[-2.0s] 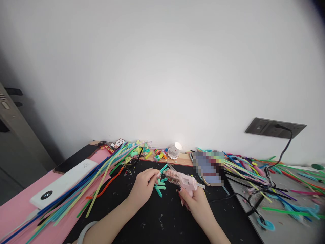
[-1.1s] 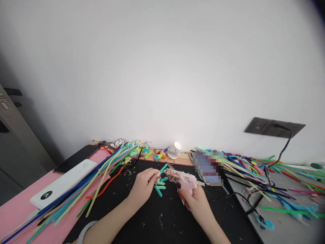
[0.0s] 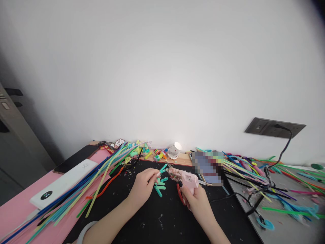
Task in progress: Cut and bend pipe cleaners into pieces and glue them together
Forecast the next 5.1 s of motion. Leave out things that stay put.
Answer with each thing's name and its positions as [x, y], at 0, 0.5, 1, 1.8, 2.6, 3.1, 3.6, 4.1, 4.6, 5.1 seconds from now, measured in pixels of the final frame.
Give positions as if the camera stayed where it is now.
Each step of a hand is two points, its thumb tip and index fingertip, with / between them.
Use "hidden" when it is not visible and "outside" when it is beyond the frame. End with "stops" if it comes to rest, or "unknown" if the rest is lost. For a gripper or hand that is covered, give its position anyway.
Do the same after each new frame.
pink hot glue gun: [186, 179] [187, 179] [188, 176] [178, 178] stops
short teal pipe cleaner piece: [163, 168] [163, 168] [164, 169] [172, 184] [173, 188] [172, 188] [172, 191] [172, 189] stops
left hand: [157, 173]/[162, 178] [157, 173]/[161, 178] [158, 173]/[162, 179] [165, 184]/[167, 191] [167, 187]/[168, 194] [167, 187]/[168, 193] stops
right hand: [182, 185]/[187, 199] [182, 184]/[187, 198] [188, 183]/[187, 175] [182, 189]/[177, 177] [181, 189]/[174, 185] [180, 190]/[174, 186] [179, 192]/[172, 191] [179, 190]/[174, 190] stops

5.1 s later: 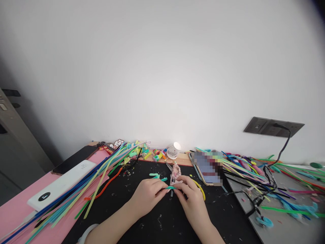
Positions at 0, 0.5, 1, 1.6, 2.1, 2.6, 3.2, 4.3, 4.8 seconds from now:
pink hot glue gun: [176, 176] [178, 179] [179, 181] [222, 165] [247, 187] [251, 193] stops
short teal pipe cleaner piece: [170, 188] [167, 180] [159, 172] [156, 169] [151, 169] hidden hidden [152, 172] [152, 172]
short mint V-shaped pipe cleaner piece: hidden hidden [160, 188] [160, 188] [160, 188] [160, 188] [160, 188] [168, 191] [172, 190]
left hand: [167, 189]/[168, 191] [163, 183]/[165, 184] [156, 175]/[154, 181] [151, 171]/[154, 176] [149, 173]/[148, 180] [158, 181]/[159, 179] [160, 179]/[162, 182] [167, 190]/[166, 197] [168, 190]/[167, 197]
right hand: [178, 188]/[173, 188] [182, 186]/[180, 175] [190, 190]/[185, 177] [223, 177]/[228, 164] [246, 190]/[257, 183] [206, 177]/[202, 171] [186, 184]/[179, 179] [177, 188]/[176, 195] [179, 186]/[180, 194]

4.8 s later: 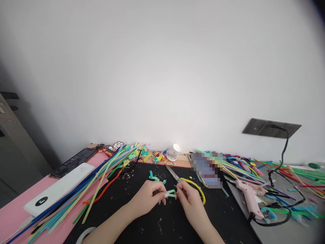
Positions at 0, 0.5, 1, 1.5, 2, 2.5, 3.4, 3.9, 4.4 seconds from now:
short mint V-shaped pipe cleaner piece: [171, 193] [170, 190] [171, 186] stops
long light blue pipe cleaner: hidden hidden hidden hidden [119, 151] [151, 180] [165, 201] [165, 203] [151, 196]
long yellow-green pipe cleaner: hidden hidden hidden hidden hidden [144, 185] [168, 206] [167, 206] [160, 203]
left hand: [167, 193]/[166, 201] [166, 193]/[165, 204] [158, 175]/[157, 182] [113, 160]/[114, 159] [117, 152]/[121, 146] [154, 179]/[162, 182] [146, 165]/[150, 163] [170, 207]/[169, 215] [162, 184]/[158, 198]
right hand: [178, 189]/[179, 197] [173, 194]/[176, 201] [177, 192]/[179, 200] [180, 186]/[182, 198] [182, 184]/[181, 196] [175, 188]/[171, 184] [197, 178]/[195, 181] [182, 182]/[183, 184] [192, 179]/[190, 187]

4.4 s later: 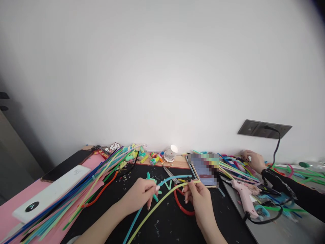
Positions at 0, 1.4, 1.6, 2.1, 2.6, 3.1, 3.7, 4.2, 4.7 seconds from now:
long light blue pipe cleaner: [148, 198] [132, 192] stops
long yellow-green pipe cleaner: [157, 205] [163, 208] [172, 204] [167, 194] [166, 193] [165, 197] [165, 196] [165, 197] [164, 203]
left hand: [159, 185]/[155, 199] [162, 182]/[161, 191] [163, 182]/[161, 192] [163, 183]/[159, 190] [162, 184]/[158, 191] [164, 189]/[153, 197] [163, 189]/[154, 197] [162, 192]/[154, 196] [161, 200]/[154, 199]
right hand: [189, 179]/[187, 188] [172, 189]/[173, 197] [170, 192]/[170, 199] [170, 193]/[170, 199] [170, 192]/[171, 198] [171, 195]/[171, 201] [172, 194]/[173, 202] [171, 196]/[171, 201] [170, 202]/[170, 208]

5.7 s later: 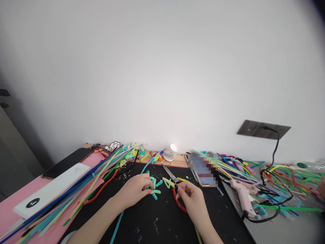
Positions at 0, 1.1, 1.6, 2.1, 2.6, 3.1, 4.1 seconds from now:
long yellow-green pipe cleaner: [171, 183] [175, 180] [175, 180] [174, 180] [175, 180] [174, 179] [169, 198]
short teal pipe cleaner piece: [154, 196] [154, 196] [154, 195] [155, 188] [157, 181] [151, 180] [151, 180]
left hand: [154, 190]/[152, 193] [155, 184]/[154, 190] [153, 192]/[152, 191] [155, 187]/[153, 191] [156, 181]/[153, 187] [144, 166]/[145, 174] [162, 199]/[167, 196]
right hand: [178, 185]/[178, 192] [180, 182]/[180, 188] [181, 183]/[181, 189] [180, 182]/[180, 188] [180, 183]/[180, 189] [181, 182]/[182, 188] [172, 193]/[175, 200]

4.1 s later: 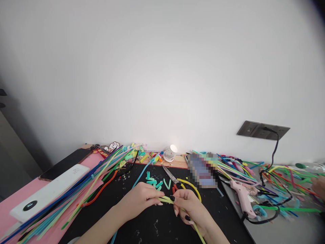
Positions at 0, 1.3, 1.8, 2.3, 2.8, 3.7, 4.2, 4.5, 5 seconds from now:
long yellow-green pipe cleaner: [169, 201] [193, 199] [192, 199] [194, 196] [191, 191] [190, 190] [197, 199] [194, 196] [188, 194]
left hand: [163, 201]/[168, 198] [161, 192]/[164, 196] [159, 187]/[157, 198] [160, 192]/[155, 201] [165, 204]/[159, 206] [162, 197]/[158, 207] [165, 198]/[162, 208] [166, 198]/[165, 206] [166, 198]/[160, 213]
right hand: [173, 195]/[176, 202] [175, 189]/[169, 194] [172, 190]/[171, 198] [178, 186]/[176, 186] [173, 191]/[176, 197] [174, 189]/[178, 197] [172, 191]/[172, 193] [174, 191]/[173, 195] [177, 188]/[172, 195]

